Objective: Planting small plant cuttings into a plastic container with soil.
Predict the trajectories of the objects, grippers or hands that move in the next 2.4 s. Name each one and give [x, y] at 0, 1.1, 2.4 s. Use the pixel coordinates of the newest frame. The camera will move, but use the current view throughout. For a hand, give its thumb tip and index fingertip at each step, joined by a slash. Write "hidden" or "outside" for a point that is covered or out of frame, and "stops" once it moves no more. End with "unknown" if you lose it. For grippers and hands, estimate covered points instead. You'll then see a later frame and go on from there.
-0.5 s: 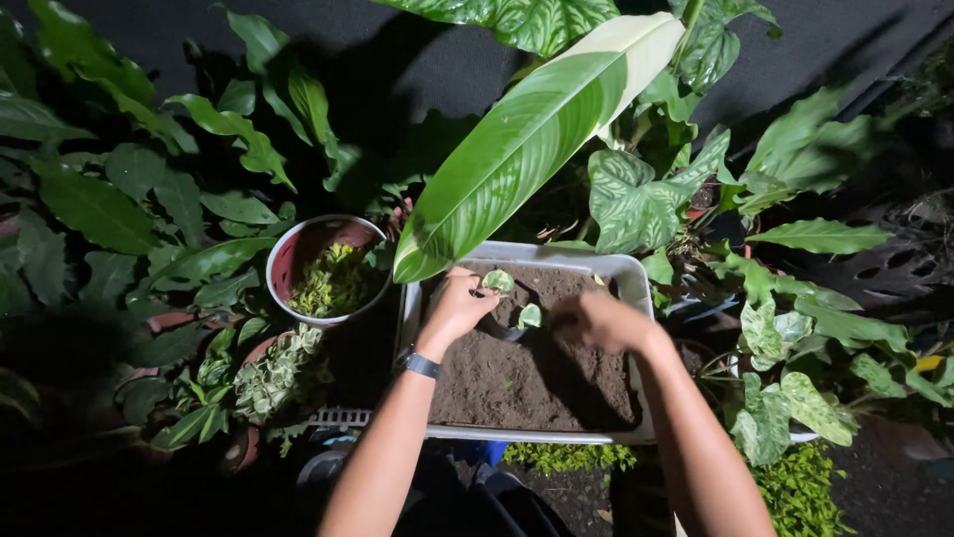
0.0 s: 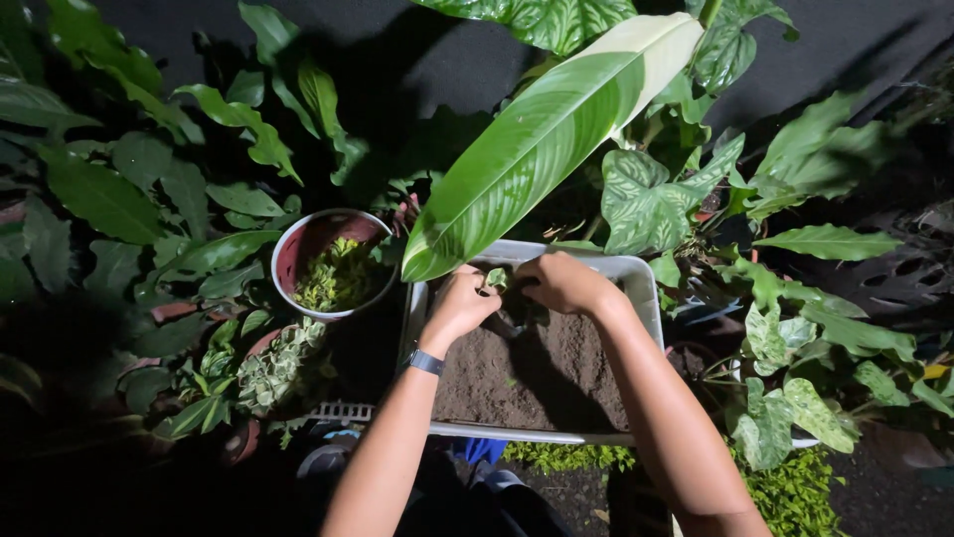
left hand: [497, 300]/[490, 295] [493, 311]/[480, 332] [492, 291]/[477, 302]
right hand: [526, 295]/[513, 281] [539, 301]/[543, 293] [530, 297]/[536, 295]

